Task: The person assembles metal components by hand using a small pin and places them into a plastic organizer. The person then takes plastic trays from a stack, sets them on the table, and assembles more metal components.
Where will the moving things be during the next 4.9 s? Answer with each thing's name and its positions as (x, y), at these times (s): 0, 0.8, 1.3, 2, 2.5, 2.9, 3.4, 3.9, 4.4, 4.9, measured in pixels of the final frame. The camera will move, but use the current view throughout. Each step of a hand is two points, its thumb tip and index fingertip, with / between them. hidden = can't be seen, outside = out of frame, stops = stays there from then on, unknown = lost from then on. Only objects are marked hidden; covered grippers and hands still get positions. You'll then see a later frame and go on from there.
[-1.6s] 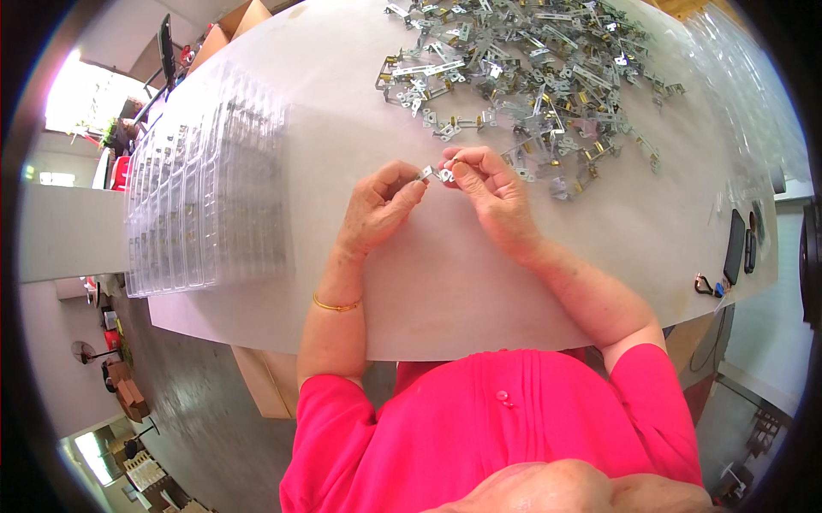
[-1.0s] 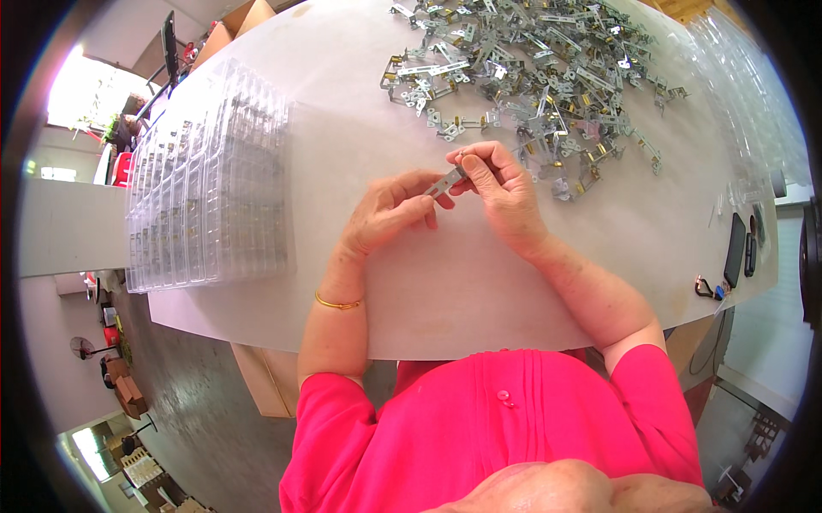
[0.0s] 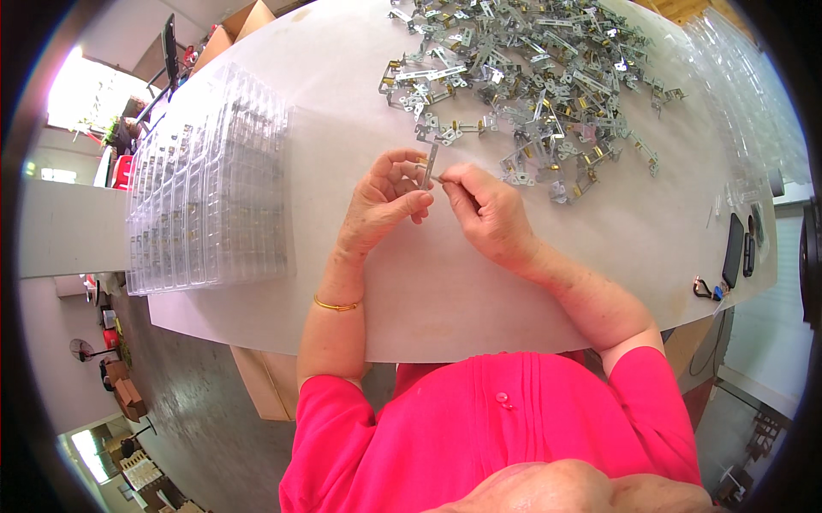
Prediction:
metal bracket: (429, 167) (437, 173) (440, 177) (426, 158) (362, 140) (167, 114) (196, 112) hidden hidden hidden
small metal pin: (438, 178) (457, 151) (454, 147) (456, 170) (436, 188) (429, 188) (429, 191) (427, 192) (447, 170) (453, 169)
left hand: (428, 195)/(424, 155) (421, 198)/(434, 172) (431, 194)/(434, 170) (427, 167)/(420, 160) (363, 154)/(354, 143) (166, 128)/(168, 135) (193, 122)/(187, 130) (194, 118)/(186, 128) (387, 174)/(368, 183) (412, 156)/(400, 167)
right hand: (452, 185)/(448, 179) (467, 160)/(467, 156) (460, 158)/(456, 157) (465, 177)/(462, 174) (445, 193)/(443, 191) (440, 193)/(442, 192) (440, 196)/(442, 192) (437, 197)/(439, 194) (452, 178)/(449, 180) (458, 179)/(455, 181)

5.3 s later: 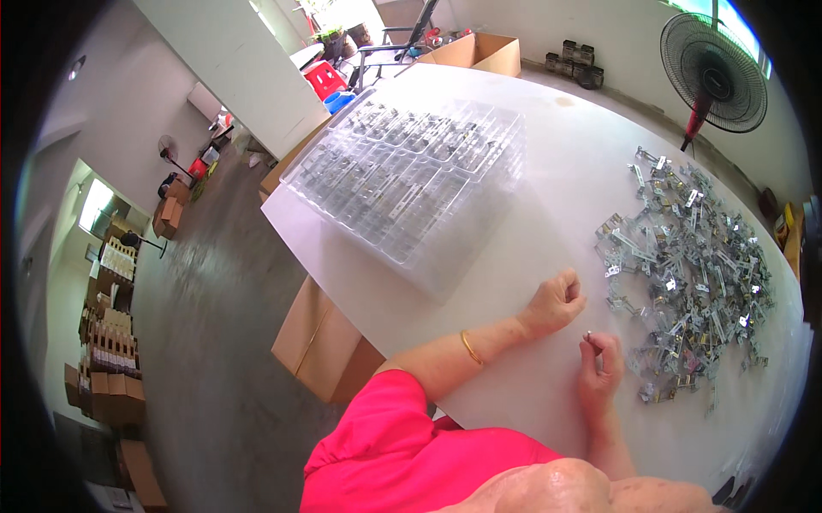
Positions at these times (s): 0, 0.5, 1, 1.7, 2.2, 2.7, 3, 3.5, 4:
small metal pin: (590, 335) (584, 347) (578, 352) (566, 349) (594, 331) stops
metal bracket: hidden hidden hidden hidden hidden (604, 270) (592, 264) (589, 262) (568, 291)
metal bracket: (608, 227) (608, 227) (608, 227) (608, 227) (608, 227) (608, 227) (597, 238) (580, 238) (580, 241)
left hand: (582, 298)/(570, 296) (583, 300)/(571, 298) (586, 304)/(573, 304) (573, 300)/(562, 299) (606, 304)/(604, 290) (590, 275)/(587, 275) (573, 254)/(565, 260) (570, 236)/(565, 248) (551, 268)/(542, 277)
right hand: (584, 344)/(589, 341) (583, 350)/(586, 348) (580, 355)/(583, 353) (562, 356)/(571, 352) (585, 338)/(594, 337) stops

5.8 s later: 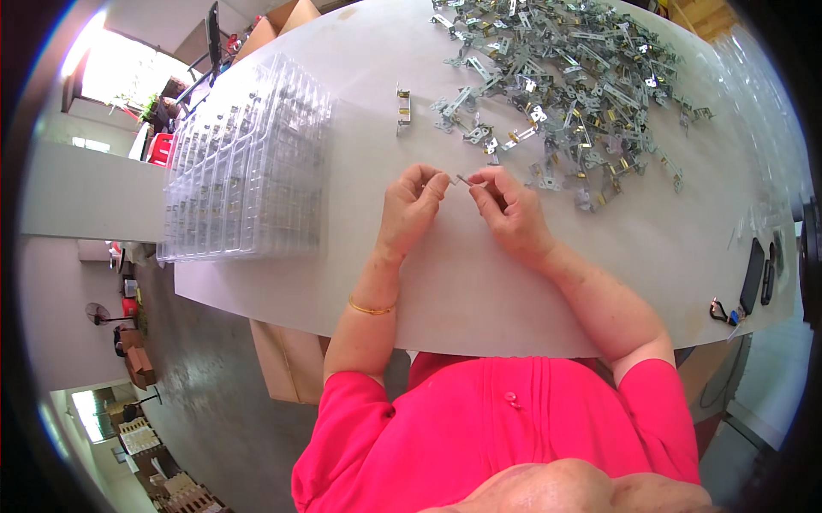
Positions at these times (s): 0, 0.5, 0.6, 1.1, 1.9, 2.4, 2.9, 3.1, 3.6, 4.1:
small metal pin: (464, 181) (459, 187) (458, 188) (472, 176) (458, 182) (468, 189) (461, 199) (463, 197) (492, 164) (479, 177)
metal bracket: (447, 180) (447, 195) (446, 195) (439, 180) (454, 193) (466, 205) (454, 203) (446, 210) (458, 181) (436, 193)
left hand: (443, 175)/(447, 183) (458, 193)/(453, 193) (458, 196)/(453, 196) (429, 173)/(437, 183) (450, 189)/(449, 191) (467, 210)/(460, 208) (451, 190)/(447, 198) (448, 184)/(453, 199) (448, 191)/(461, 165) (431, 178)/(450, 186)
right hand: (474, 192)/(476, 182) (469, 198)/(471, 195) (469, 199)/(470, 195) (477, 189)/(480, 191) (474, 199)/(467, 193) (475, 198)/(468, 202) (468, 213)/(469, 207) (471, 209)/(471, 202) (497, 174)/(487, 173) (481, 186)/(476, 185)

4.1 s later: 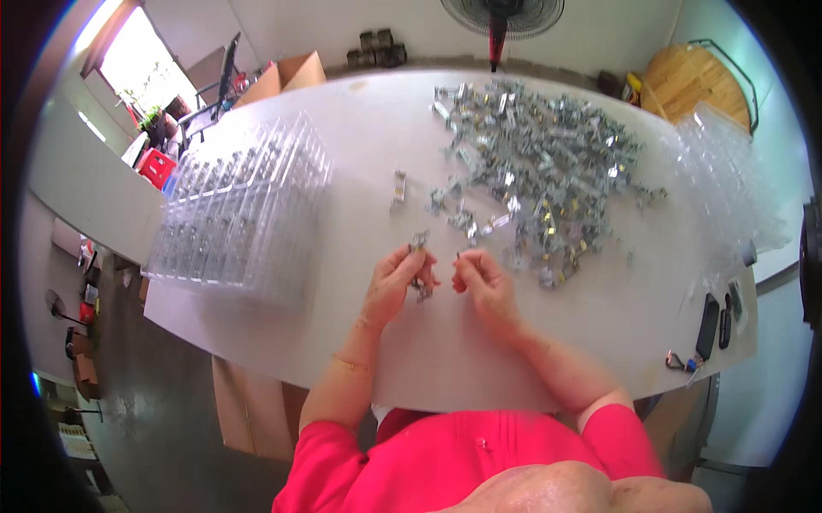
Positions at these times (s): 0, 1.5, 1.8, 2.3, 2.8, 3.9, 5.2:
metal bracket: (420, 265) (450, 272) (424, 249) (432, 255) (447, 265) (449, 269) (446, 253)
left hand: (417, 252)/(433, 261) (447, 275)/(442, 276) (420, 250)/(431, 266) (428, 255)/(437, 273) (441, 271)/(444, 276) (446, 275)/(438, 273) (442, 267)/(438, 244)

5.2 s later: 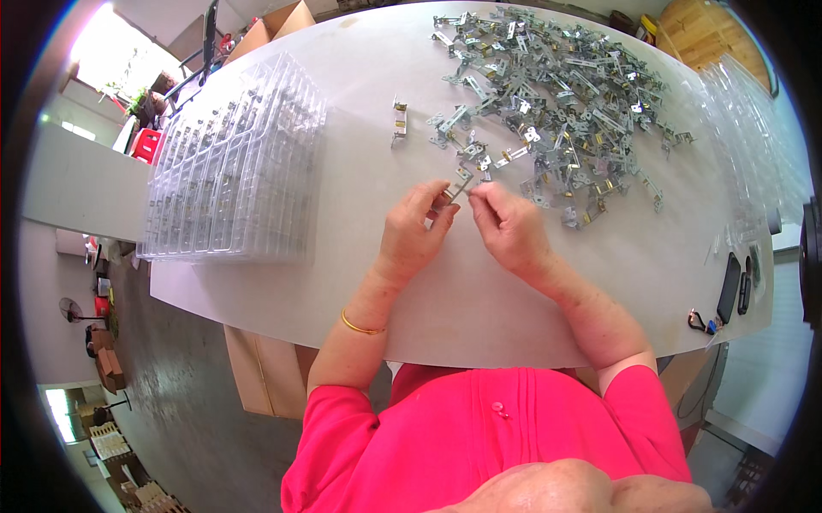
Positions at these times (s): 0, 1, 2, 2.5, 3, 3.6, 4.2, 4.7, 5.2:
small metal pin: (466, 192) (450, 200) (466, 193) (465, 194) (463, 197) (454, 197) (463, 196) stops
metal bracket: (457, 191) (422, 188) (289, 159) (231, 189) hidden hidden hidden hidden hidden
metal bracket: (399, 122) (399, 122) (399, 122) (399, 122) (399, 122) (396, 112) (407, 128) (431, 181) (441, 187)
left hand: (453, 207)/(447, 181) (420, 194)/(411, 190) (288, 191)/(279, 184) (230, 195)/(227, 196) (238, 188)/(236, 193) (406, 115)/(386, 115) (399, 135)/(401, 126) (419, 167)/(436, 184) (436, 182)/(441, 201)

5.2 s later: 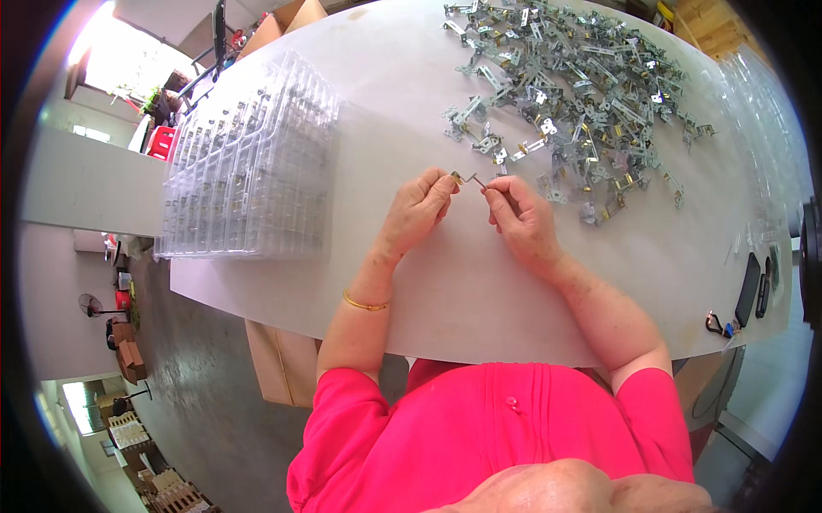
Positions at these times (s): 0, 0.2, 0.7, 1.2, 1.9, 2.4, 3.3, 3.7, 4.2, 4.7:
small metal pin: (480, 183) (478, 182) (477, 186) (493, 175) (474, 188) (468, 192) (478, 199) (503, 173) (476, 188) (473, 192)
metal bracket: (456, 181) (459, 183) (468, 196) (455, 182) (456, 188) (457, 201) (456, 204) (466, 177) (449, 187) (460, 188)
left hand: (452, 175)/(457, 195) (454, 178)/(456, 197) (466, 195)/(461, 202) (450, 180)/(455, 200) (447, 182)/(450, 200) (450, 196)/(448, 213) (450, 187)/(458, 216) (442, 185)/(464, 168) (440, 175)/(455, 192) (456, 184)/(458, 203)
right hand: (488, 194)/(487, 194) (488, 195)/(488, 192) (485, 196)/(484, 194) (496, 187)/(496, 189) (484, 194)/(483, 198) (482, 203)/(468, 199) (480, 210)/(482, 206) (511, 176)/(501, 177) (484, 198)/(481, 201) (480, 202)/(479, 203)

